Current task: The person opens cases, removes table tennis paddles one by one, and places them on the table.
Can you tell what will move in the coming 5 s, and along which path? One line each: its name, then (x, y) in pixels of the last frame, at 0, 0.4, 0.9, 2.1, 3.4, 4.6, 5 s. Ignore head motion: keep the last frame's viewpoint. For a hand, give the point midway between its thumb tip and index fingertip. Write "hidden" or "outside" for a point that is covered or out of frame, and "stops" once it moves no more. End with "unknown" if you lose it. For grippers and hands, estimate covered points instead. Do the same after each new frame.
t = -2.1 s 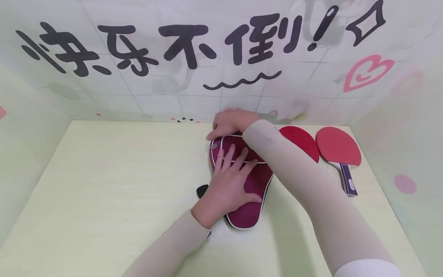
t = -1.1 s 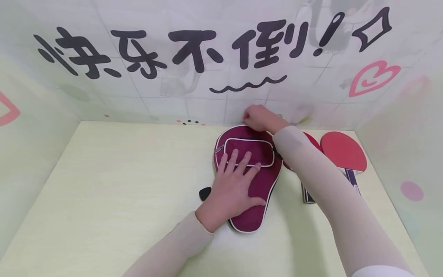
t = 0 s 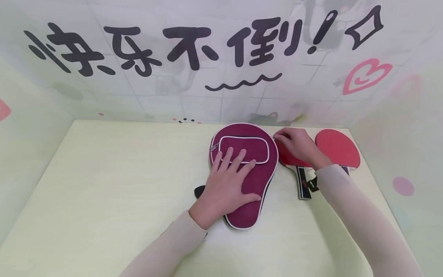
maroon zippered paddle case: (244, 172) (244, 172) (244, 172) (245, 171) (243, 172) (213, 177) (213, 180)
right hand: (268, 139) (275, 162) (268, 191) (224, 233) (260, 183) (259, 181) (265, 178)

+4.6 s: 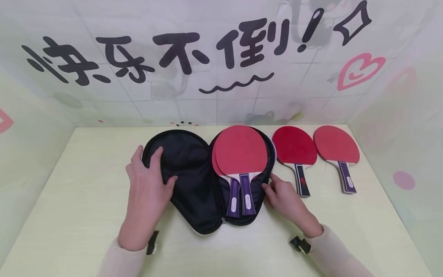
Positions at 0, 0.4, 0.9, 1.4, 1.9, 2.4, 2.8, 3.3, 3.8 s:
red paddle with purple handle: (242, 159) (242, 159) (242, 159) (244, 157) (297, 135) (351, 139) (345, 146) (343, 148) (338, 150)
left hand: (161, 163) (160, 168) (198, 174) (201, 179) unknown
right hand: (257, 181) (262, 177) (243, 189) (244, 189) (297, 167) (344, 163) (341, 166) (341, 170) (291, 171)

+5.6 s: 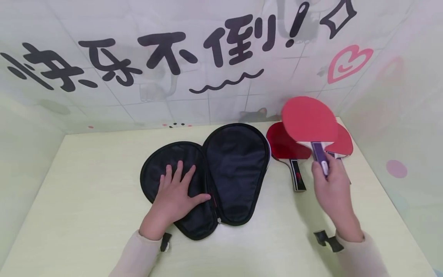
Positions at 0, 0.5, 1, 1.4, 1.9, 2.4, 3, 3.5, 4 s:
maroon zippered paddle case: hidden hidden hidden (207, 181) (207, 182) (207, 182) (207, 180) (227, 174) (230, 178)
red paddle with purple handle: (311, 129) (340, 139) (338, 142) stops
right hand: (312, 157) (332, 163) (334, 162) (334, 165) (281, 154) (260, 156) (258, 157) (258, 158) (255, 161)

